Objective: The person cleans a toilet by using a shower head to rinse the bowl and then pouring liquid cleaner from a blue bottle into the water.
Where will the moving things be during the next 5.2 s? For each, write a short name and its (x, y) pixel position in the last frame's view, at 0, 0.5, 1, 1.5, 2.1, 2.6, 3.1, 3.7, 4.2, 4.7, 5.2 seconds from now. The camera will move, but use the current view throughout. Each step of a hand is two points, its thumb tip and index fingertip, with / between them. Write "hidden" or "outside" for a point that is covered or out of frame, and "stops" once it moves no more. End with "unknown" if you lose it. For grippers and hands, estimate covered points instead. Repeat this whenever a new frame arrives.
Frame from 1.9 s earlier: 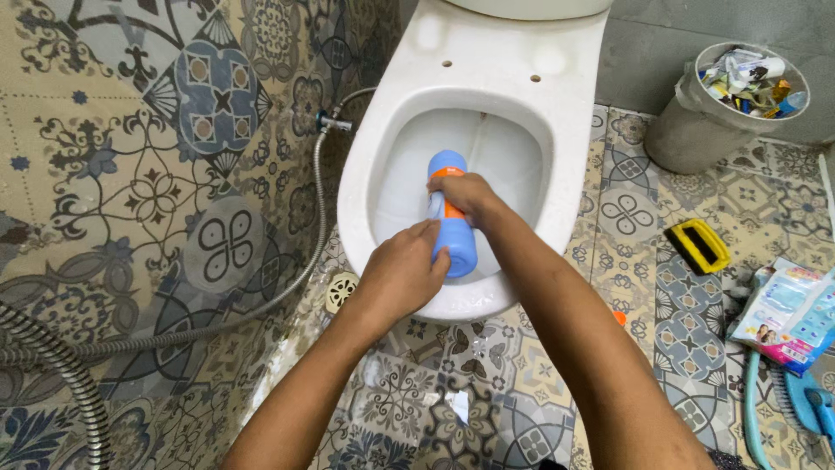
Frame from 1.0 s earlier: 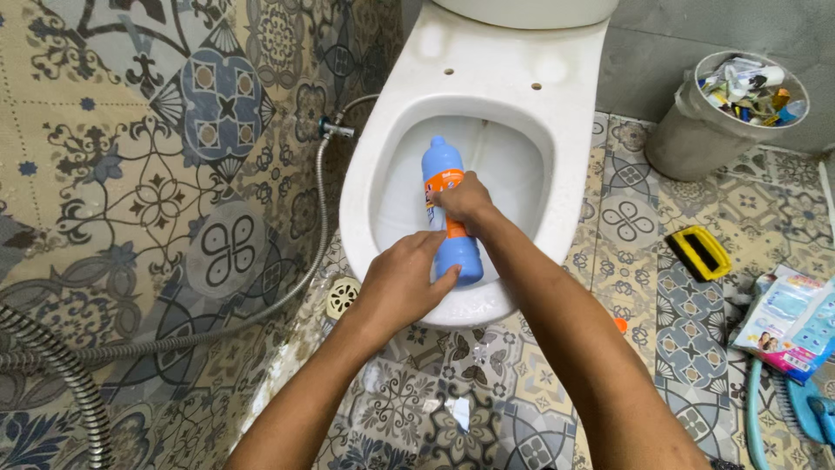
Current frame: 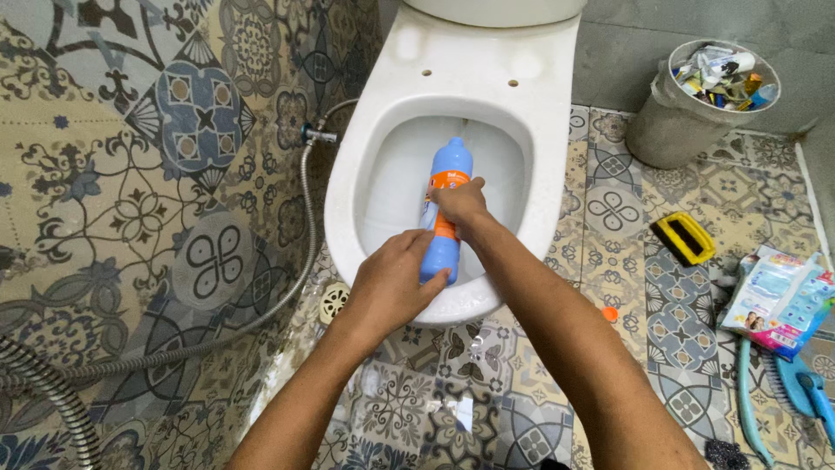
blue cleaner bottle with orange label: (446, 211) (458, 199) (587, 313) (614, 300) (561, 238) (535, 190) (588, 121) (569, 98) (524, 99) (503, 78) (499, 78)
left hand: (445, 274)/(429, 231) (435, 259)/(409, 215) (508, 343)/(504, 322) (615, 337)/(603, 279) (574, 254)/(547, 212) (547, 226)/(505, 189) (595, 148)/(575, 131) (580, 128)/(557, 112) (530, 129)/(513, 112) (510, 118)/(478, 88) (501, 127)/(473, 94)
right hand: (431, 190)/(473, 185) (433, 171)/(439, 179) (549, 271)/(540, 268) (604, 309)/(615, 252) (549, 189)/(532, 198) (526, 138)/(509, 160) (562, 77)/(552, 105) (545, 59)/(541, 92) (497, 61)/(495, 93) (479, 41)/(473, 72) (476, 41)/(475, 73)

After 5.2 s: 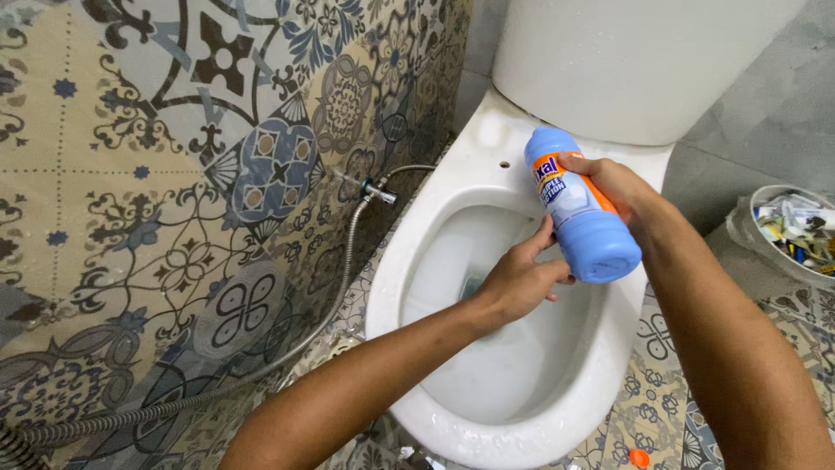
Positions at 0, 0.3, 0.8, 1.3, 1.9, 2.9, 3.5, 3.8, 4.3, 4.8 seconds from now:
blue cleaner bottle with orange label: (577, 202) (582, 206) (646, 239) (707, 280) (677, 434) outside outside outside outside outside
left hand: (570, 268)/(544, 210) (576, 271)/(549, 214) (636, 312)/(608, 245) (703, 363)/(664, 282) outside/(665, 448) outside outside outside outside outside
right hand: (561, 155)/(549, 181) (566, 159)/(554, 184) (629, 187)/(609, 213) (691, 224)/(663, 244) (672, 398)/(654, 389) outside outside outside (583, 447)/(573, 443) (601, 440)/(587, 437)

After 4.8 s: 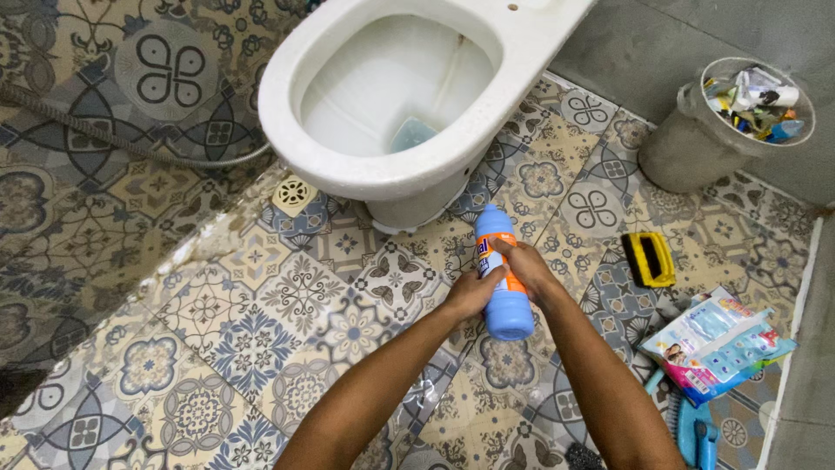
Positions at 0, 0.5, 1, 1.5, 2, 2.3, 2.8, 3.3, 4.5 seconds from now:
blue cleaner bottle with orange label: (501, 273) (496, 276) (505, 267) (515, 262) (450, 311) (407, 318) (391, 313) (417, 336) (491, 44)
left hand: (505, 267)/(498, 283) (499, 271)/(494, 288) (505, 263)/(500, 279) (518, 259)/(510, 278) (451, 307)/(448, 322) (407, 313)/(411, 328) (390, 315)/(392, 321) (412, 346)/(404, 325) (425, 181)/(374, 87)
right hand: (493, 238)/(490, 248) (487, 243)/(485, 253) (498, 236)/(496, 246) (508, 230)/(506, 240) (436, 281)/(435, 290) (393, 288)/(392, 295) (376, 284)/(376, 290) (403, 302)/(403, 296) outside

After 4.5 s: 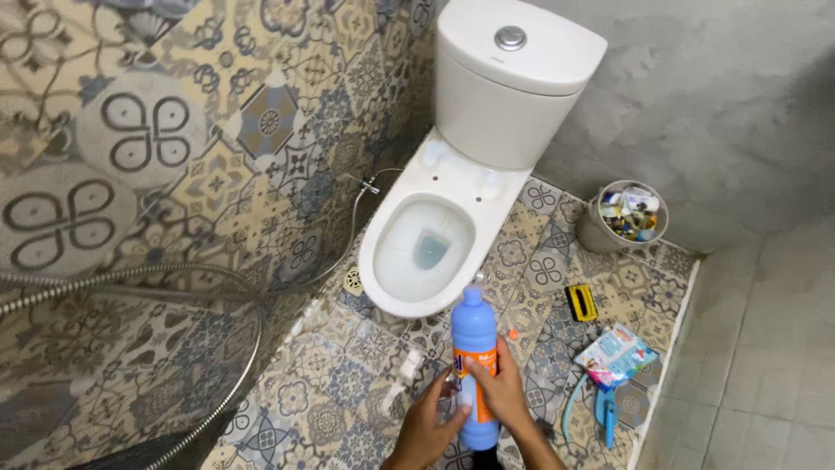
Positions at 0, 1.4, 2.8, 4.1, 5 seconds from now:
blue cleaner bottle with orange label: (476, 372) (443, 311) (547, 302) (461, 378) (494, 292)
left hand: (467, 412)/(447, 367) (415, 301)/(421, 304) (495, 332)/(484, 322) (432, 381)/(425, 362) (487, 338)/(475, 327)
right hand: (467, 360)/(475, 334) (417, 285)/(428, 284) (533, 277)/(540, 283) (435, 354)/(446, 350) (482, 266)/(489, 271)

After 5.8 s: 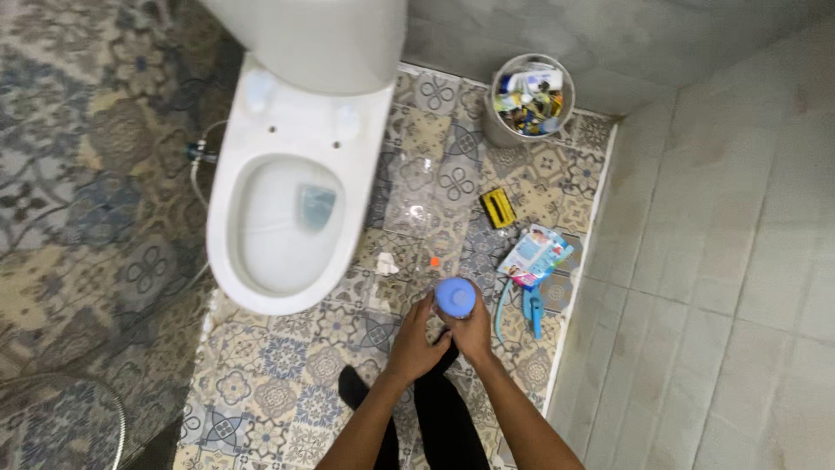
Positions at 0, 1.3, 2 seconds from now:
blue cleaner bottle with orange label: (455, 299) (501, 248) (494, 251)
left hand: (448, 333)/(430, 290) (484, 266)/(485, 239) (440, 296)/(432, 265)
right hand: (437, 307)/(459, 281) (492, 254)/(508, 237) (483, 270)/(506, 251)

